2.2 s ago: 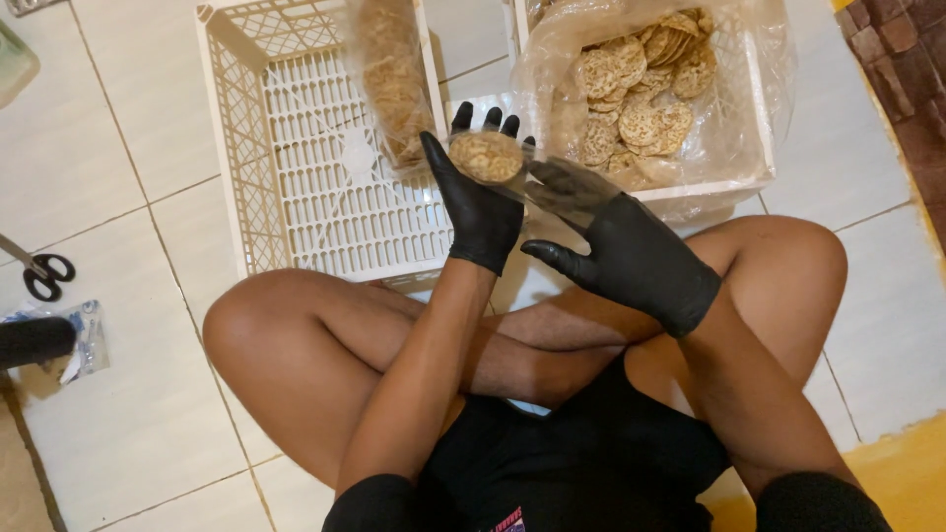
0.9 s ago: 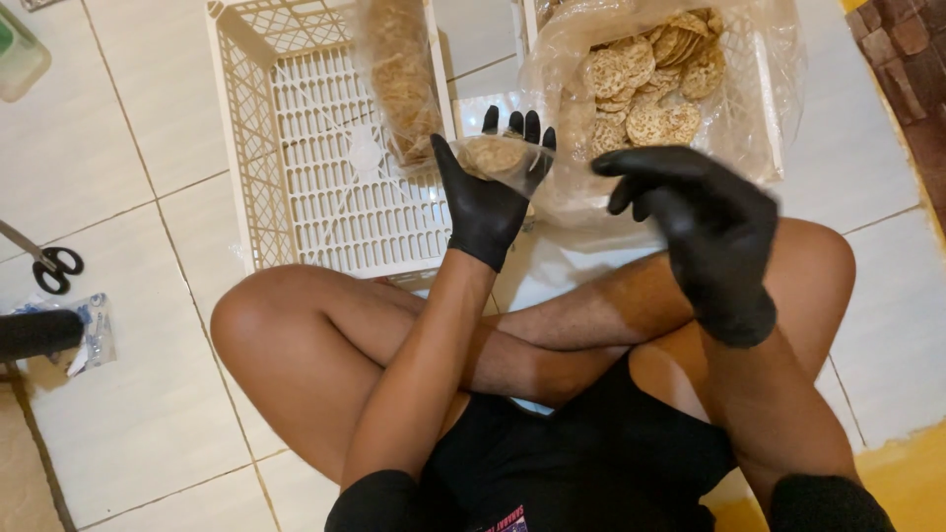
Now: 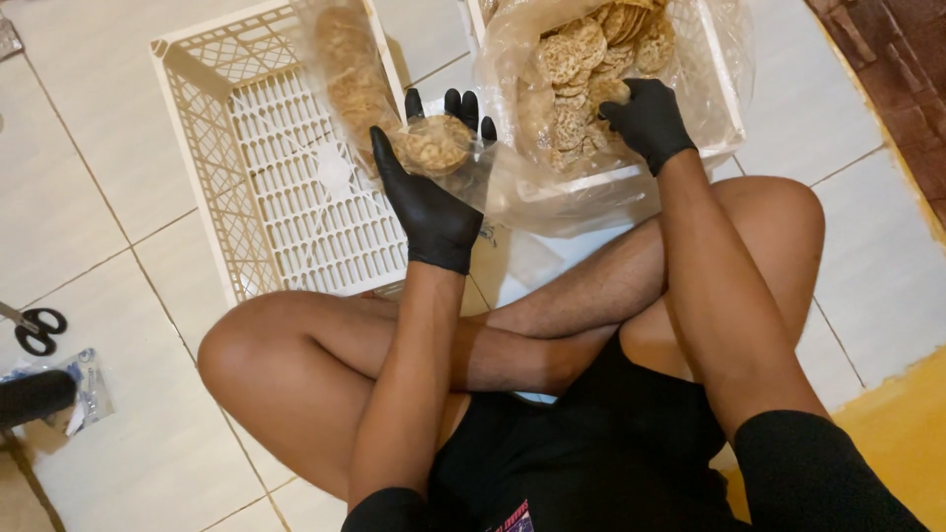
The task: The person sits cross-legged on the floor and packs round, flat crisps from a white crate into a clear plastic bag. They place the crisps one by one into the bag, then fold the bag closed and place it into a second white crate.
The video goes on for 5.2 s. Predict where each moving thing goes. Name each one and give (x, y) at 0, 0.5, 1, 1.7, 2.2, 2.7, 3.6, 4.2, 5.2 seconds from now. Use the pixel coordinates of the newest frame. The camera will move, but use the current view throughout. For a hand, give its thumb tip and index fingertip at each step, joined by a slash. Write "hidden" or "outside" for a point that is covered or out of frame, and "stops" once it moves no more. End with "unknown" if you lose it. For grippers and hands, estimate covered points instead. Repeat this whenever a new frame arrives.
clear plastic bag: (451, 155) (445, 157) (441, 158) (443, 157) (456, 155) (459, 160) (446, 155) (452, 161) (453, 176)
round flat crisp: (436, 145) (430, 147) (427, 149) (424, 153) (422, 148) (431, 134) (407, 139) (414, 141) (416, 150)
round pale crisp: (608, 93) (618, 129) (595, 120) (568, 82) (497, 165) (477, 175) (465, 161) (468, 167) (469, 181)
left hand: (378, 127)/(413, 105) (377, 129)/(405, 107) (362, 128)/(414, 107) (362, 140)/(396, 128) (353, 146)/(387, 111) (369, 139)/(406, 87) (349, 144)/(389, 96) (358, 145)/(395, 104) (366, 156)/(407, 113)
right hand: (602, 106)/(615, 90) (610, 140)/(637, 103) (597, 128)/(613, 114) (600, 82)/(598, 72) (521, 158)/(520, 168) (492, 167)/(473, 179) (624, 96)/(612, 85) (619, 121)/(588, 114) (570, 116)/(599, 106)

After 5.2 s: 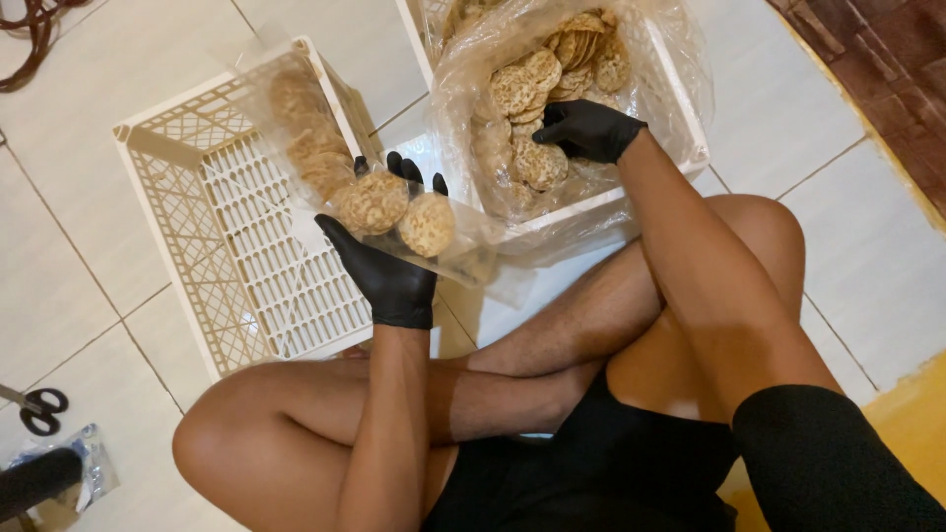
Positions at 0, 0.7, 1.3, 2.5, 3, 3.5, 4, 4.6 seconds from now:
clear plastic bag: (411, 222) (408, 220) (407, 218) (402, 218) (402, 214) (373, 205) (394, 213) (407, 206)
round flat crisp: (371, 202) (367, 200) (366, 198) (364, 196) (364, 197) (333, 201) (366, 201) (371, 202)
round pale crisp: (427, 225) (423, 223) (422, 222) (418, 222) (419, 219) (389, 205) (414, 212) hidden
round golden crisp: (541, 160) (555, 123) (543, 148) (537, 151) (585, 109) (468, 198) (431, 225) (427, 206)
broken crisp piece: hidden hidden hidden hidden hidden (511, 186) (455, 235) (466, 204)
left hand: (320, 216)/(358, 168) (313, 214)/(347, 161) (311, 212)/(352, 162) (307, 208)/(349, 156) (304, 213)/(348, 162) (272, 219)/(308, 168) (310, 216)/(348, 180) (316, 215)/(358, 175)
right hand: (533, 138)/(560, 125) (557, 111)/(550, 98) (537, 145)/(522, 134) (548, 141)/(548, 118) (593, 96)/(595, 74) (491, 191)/(475, 183) (460, 218)/(432, 218) (481, 192)/(454, 182)

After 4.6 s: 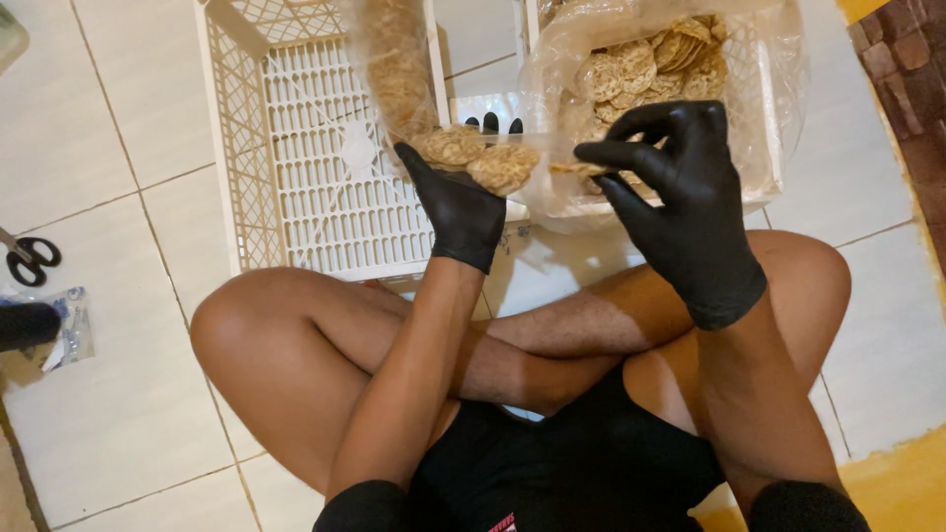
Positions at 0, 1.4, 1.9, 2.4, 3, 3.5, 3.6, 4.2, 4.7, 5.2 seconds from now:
round flat crisp: (451, 146) (442, 142) (443, 146) (448, 135) (449, 134) (457, 130) (461, 131) stops
round golden crisp: (504, 167) (496, 167) (495, 171) (504, 167) (502, 163) (503, 166) (508, 169) (496, 184) (487, 186) (487, 185)
broken crisp piece: (581, 168) (639, 134) (637, 114) (557, 164) (581, 178) (547, 174) (548, 181) (516, 175) (517, 184) (503, 166)
left hand: (397, 142)/(444, 116) (388, 121)/(429, 102) (383, 128)/(423, 109) (396, 128)/(437, 110) (395, 132)/(446, 103) (398, 129)/(456, 97) (405, 130)/(462, 98) (407, 129)/(478, 102) (408, 117)/(463, 99) (417, 114)/(466, 100)
right hand: (596, 162)/(582, 142) (637, 146)/(639, 127) (637, 128)/(651, 102) (563, 160)/(554, 154) (593, 180)/(594, 173) (561, 178)/(564, 172) (560, 177)/(560, 176) (552, 196)/(526, 182) (524, 214)/(533, 180) (532, 185)/(540, 180)

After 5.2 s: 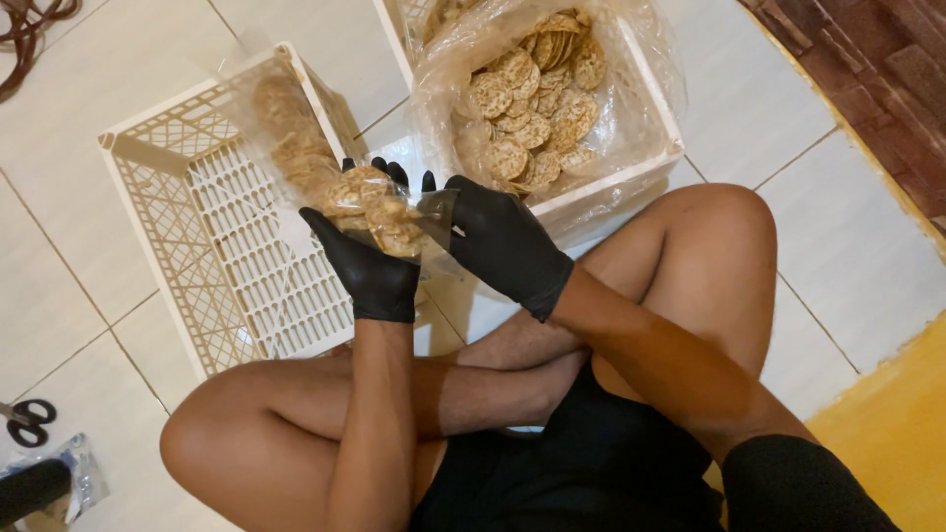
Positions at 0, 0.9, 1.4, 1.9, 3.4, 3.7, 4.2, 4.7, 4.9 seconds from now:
left hand: (300, 191)/(353, 160) (309, 216)/(346, 178) stops
right hand: (420, 223)/(427, 216) (536, 107)/(539, 85) (563, 67)/(581, 81) (517, 101)/(555, 120) (508, 91)/(495, 88) (507, 84)/(483, 77) (508, 82)/(502, 83) (528, 77)/(524, 66) (555, 49)/(554, 50)

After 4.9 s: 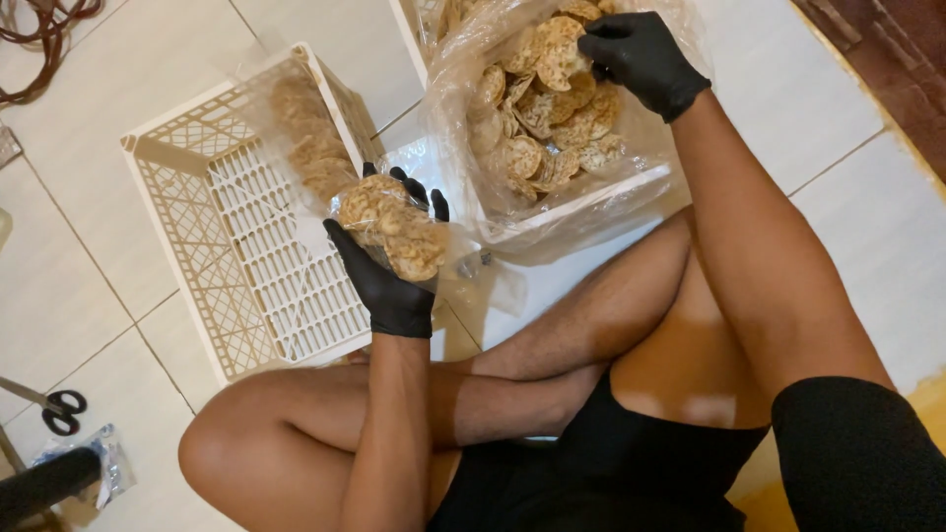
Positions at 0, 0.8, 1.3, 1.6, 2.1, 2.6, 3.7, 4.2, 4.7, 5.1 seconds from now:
clear plastic bag: (399, 229) (387, 231) (388, 235) (392, 231) (388, 232) (386, 235) (385, 230) (371, 231) stops
round flat crisp: (371, 204) (358, 207) (360, 209) (363, 206) (360, 208) (357, 211) (357, 207) (340, 216) (337, 217) (322, 221)
round golden crisp: (415, 251) (404, 253) (405, 255) (409, 252) (408, 254) (404, 255) (402, 251) (388, 244) (388, 227) (389, 236)
small bunch of golden crisps: hidden hidden hidden hidden hidden hidden (538, 119) (581, 73) (452, 200) (445, 227)
left hand: (331, 217)/(368, 176) (316, 222)/(354, 182) (317, 225)/(356, 186) (320, 222)/(360, 181) (317, 224)/(357, 185) (315, 225)/(352, 182) (316, 220)/(360, 179) (292, 237)/(327, 186) (290, 240)/(316, 187) (263, 251)/(304, 185)
right hand: (581, 44)/(580, 44) (565, 82)/(554, 65) (604, 97)/(580, 102) (573, 97)/(597, 111) (532, 122)/(532, 101) (566, 79)/(565, 64) (528, 132)/(531, 122) (568, 57)/(578, 46) (454, 203)/(453, 180) (446, 223)/(441, 200)

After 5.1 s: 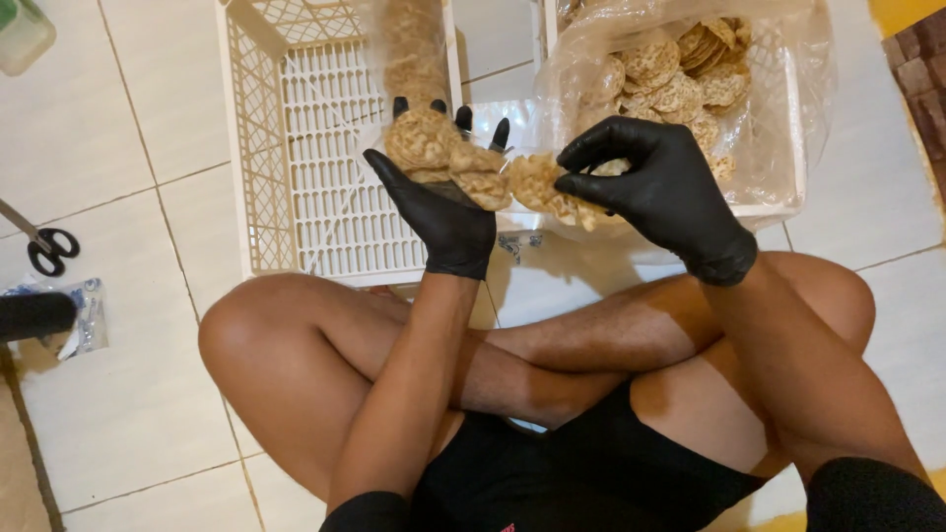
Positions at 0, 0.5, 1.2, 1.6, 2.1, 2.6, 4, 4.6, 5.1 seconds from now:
clear plastic bag: (461, 163) (472, 168) (482, 167) (500, 170) (519, 182) (510, 183) (601, 183) (548, 258) (536, 276)
round flat crisp: (421, 140) (435, 142) (445, 155) (462, 157) hidden hidden hidden hidden hidden
small bunch of golden crisps: (554, 188) (521, 185) (521, 175) (542, 173) (540, 187) (532, 189) hidden hidden hidden
left hand: (359, 149)/(413, 98) (365, 135)/(419, 84) (392, 163)/(438, 126) (416, 159)/(455, 135) (444, 168)/(499, 142) (439, 158)/(503, 137) (596, 234)/(586, 136) (578, 237)/(568, 194) (573, 255)/(562, 248)
right hand: (557, 184)/(563, 159) (545, 176)/(545, 163) (577, 181)/(552, 114) (674, 151)/(693, 89) (580, 161)/(537, 169) (547, 217)/(540, 192) (657, 135)/(631, 120) (557, 180)/(558, 183) (529, 203)/(531, 202)

